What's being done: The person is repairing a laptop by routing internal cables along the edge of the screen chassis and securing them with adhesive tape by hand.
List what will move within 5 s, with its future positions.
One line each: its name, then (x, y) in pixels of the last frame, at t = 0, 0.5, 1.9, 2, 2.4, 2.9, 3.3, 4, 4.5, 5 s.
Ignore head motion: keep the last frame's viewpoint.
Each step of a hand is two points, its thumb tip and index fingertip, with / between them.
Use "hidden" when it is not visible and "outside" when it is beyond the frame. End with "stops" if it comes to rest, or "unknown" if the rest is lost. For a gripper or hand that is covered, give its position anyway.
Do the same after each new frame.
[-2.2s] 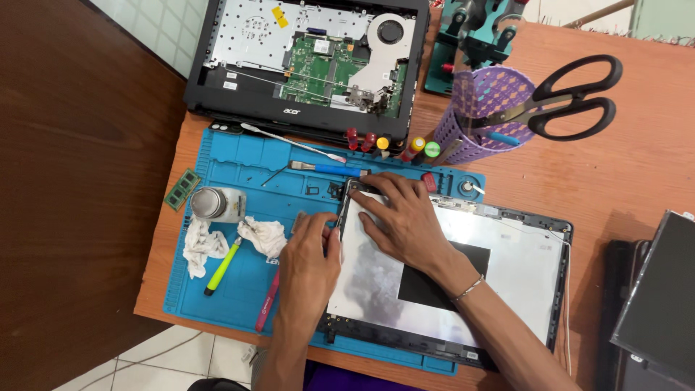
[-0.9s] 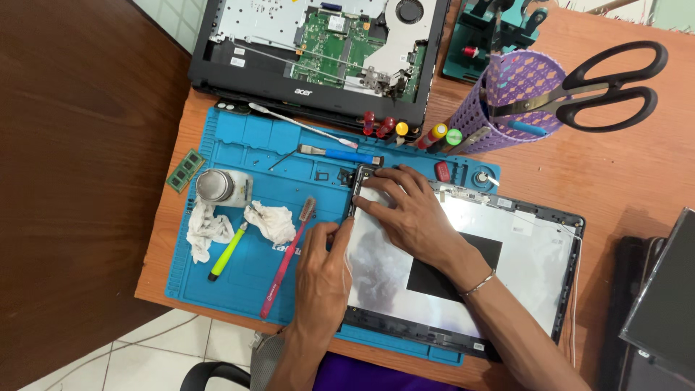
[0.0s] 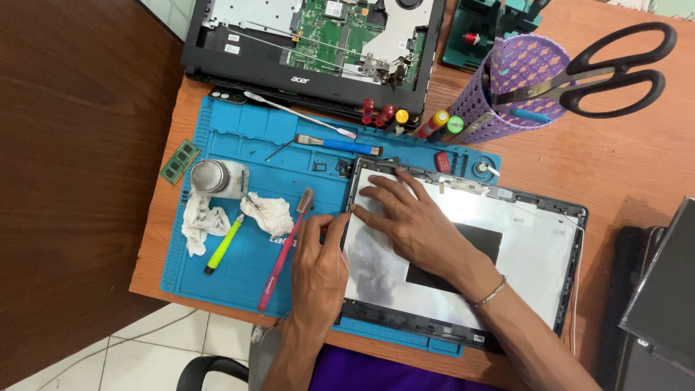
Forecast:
thin grey display cable: (343, 256) (333, 258) (331, 267) (331, 267) (325, 259) (328, 267) (326, 264) (326, 258) (336, 270) (340, 267)
left hand: (334, 242)/(343, 215) (330, 239)/(338, 214) (325, 254)/(336, 226) (324, 256)/(336, 227) (332, 234)/(332, 225) (333, 246)/(337, 234) (331, 244)/(335, 233) (326, 245)/(330, 230) (331, 251)/(339, 227) (333, 257)/(338, 226)
right hand: (390, 229)/(354, 208) (390, 237)/(354, 205) (384, 233)/(349, 211) (381, 233)/(348, 214) (382, 237)/(348, 219) (384, 237)/(345, 216) (395, 240)/(349, 213) (389, 234)/(346, 218) stops

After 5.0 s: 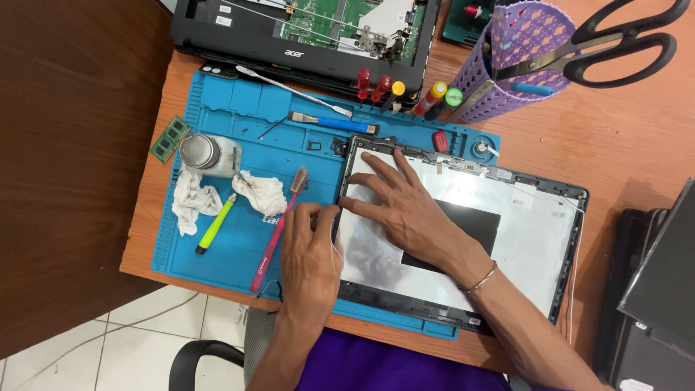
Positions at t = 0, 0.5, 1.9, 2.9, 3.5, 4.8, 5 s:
thin grey display cable: (333, 250) (327, 230) (327, 247) (338, 247) (338, 249) (338, 244) (334, 245)
left hand: (326, 240)/(332, 208) (333, 214)/(328, 206) (323, 231)/(328, 217) (332, 231)/(333, 215) (337, 225)/(340, 213) (332, 229)/(338, 211) (329, 229)/(335, 214)
right hand: (379, 216)/(338, 201) (388, 221)/(339, 204) (364, 231)/(340, 201) (447, 163)/(459, 148) (400, 205)/(400, 184) (375, 230)/(350, 210) (376, 229)/(350, 210)

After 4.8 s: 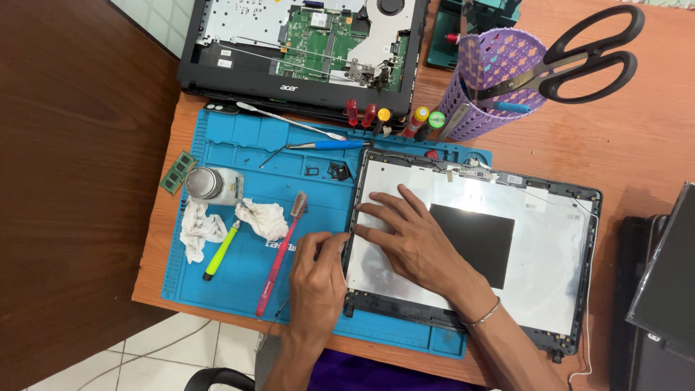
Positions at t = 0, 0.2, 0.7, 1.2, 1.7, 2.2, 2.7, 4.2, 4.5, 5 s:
thin grey display cable: (345, 265) (342, 266) (343, 269) (341, 266) (348, 262) (346, 263) (343, 276) (343, 284) (341, 281) (342, 278)
left hand: (339, 250)/(343, 233) (336, 250)/(341, 236) (331, 267)/(342, 240) (332, 259)/(340, 243) (345, 256)/(347, 240) (337, 273)/(341, 259) (329, 280)/(339, 257) (333, 292)/(340, 272) (333, 286)/(339, 273) (334, 283)/(339, 268)
right hand: (381, 249)/(355, 231) (382, 248)/(355, 231) (369, 248)/(355, 228) (376, 255)/(350, 242) (374, 256)/(354, 246) (377, 257)/(355, 253) (381, 260)/(356, 260) (366, 315)/(352, 254) (374, 328)/(349, 253) (382, 321)/(354, 254)

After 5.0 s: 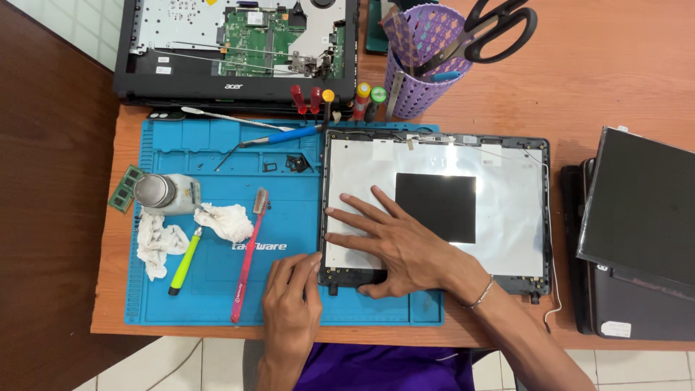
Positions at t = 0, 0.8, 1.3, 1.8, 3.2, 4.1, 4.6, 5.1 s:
thin grey display cable: (320, 263) (324, 254) (325, 248) (326, 259) (327, 275) (328, 280) (332, 281) (332, 284)
left hand: (314, 269)/(316, 254) (308, 269)/(319, 246) (323, 252)/(322, 234) (323, 261)/(320, 256) (320, 291)/(323, 278) (328, 299)/(326, 284) (334, 305)/(332, 286) (316, 308)/(328, 290)
right hand: (365, 297)/(329, 238) (369, 291)/(326, 239) (364, 288)/(328, 246) (361, 288)/(329, 254) (360, 287)/(335, 265) (343, 292)/(328, 257) (338, 305)/(340, 284) (342, 301)/(336, 290)

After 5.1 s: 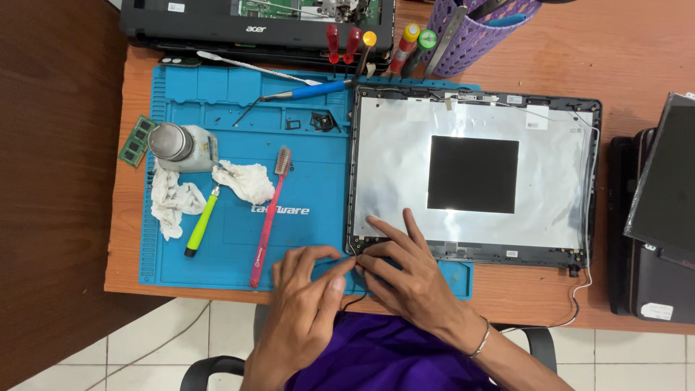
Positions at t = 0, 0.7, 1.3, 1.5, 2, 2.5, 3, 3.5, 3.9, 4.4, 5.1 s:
left hand: (339, 279)/(350, 261) (347, 282)/(345, 247) (351, 284)/(349, 248) (350, 284)/(348, 248) (345, 279)/(348, 247) (341, 275)/(344, 246) (340, 272)/(345, 244) (339, 252)/(345, 239) (330, 245)/(341, 236) (337, 246)/(347, 232) (348, 252)/(348, 240)
right hand: (364, 273)/(359, 262) (371, 284)/(369, 282) (379, 268)/(373, 262) (379, 270)/(374, 263) (377, 273)/(373, 267) (380, 268)/(375, 262) (376, 275)/(371, 269) (380, 269)/(375, 267) (375, 276)/(369, 272) (373, 281)/(365, 274) (368, 287)/(365, 283)

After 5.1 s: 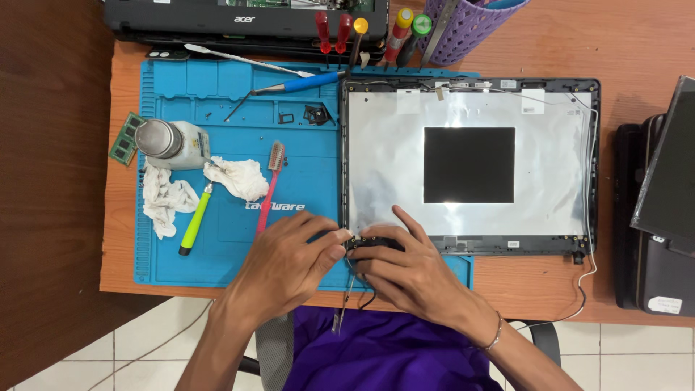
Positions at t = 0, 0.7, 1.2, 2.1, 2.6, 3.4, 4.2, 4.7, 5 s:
left hand: (342, 247)/(343, 235) (344, 277)/(340, 245) (341, 275)/(337, 240) (341, 272)/(339, 244) (338, 279)/(336, 248) (348, 290)/(340, 248) (351, 299)/(345, 253) (352, 305)/(350, 254) (354, 304)/(350, 257)
right hand: (364, 283)/(360, 279) (365, 287)/(356, 278) (365, 287)/(356, 280) (353, 289)/(345, 277) (375, 266)/(366, 260) (376, 258)/(370, 253) (364, 290)/(356, 278) (365, 291)/(359, 282) (368, 291)/(370, 285)

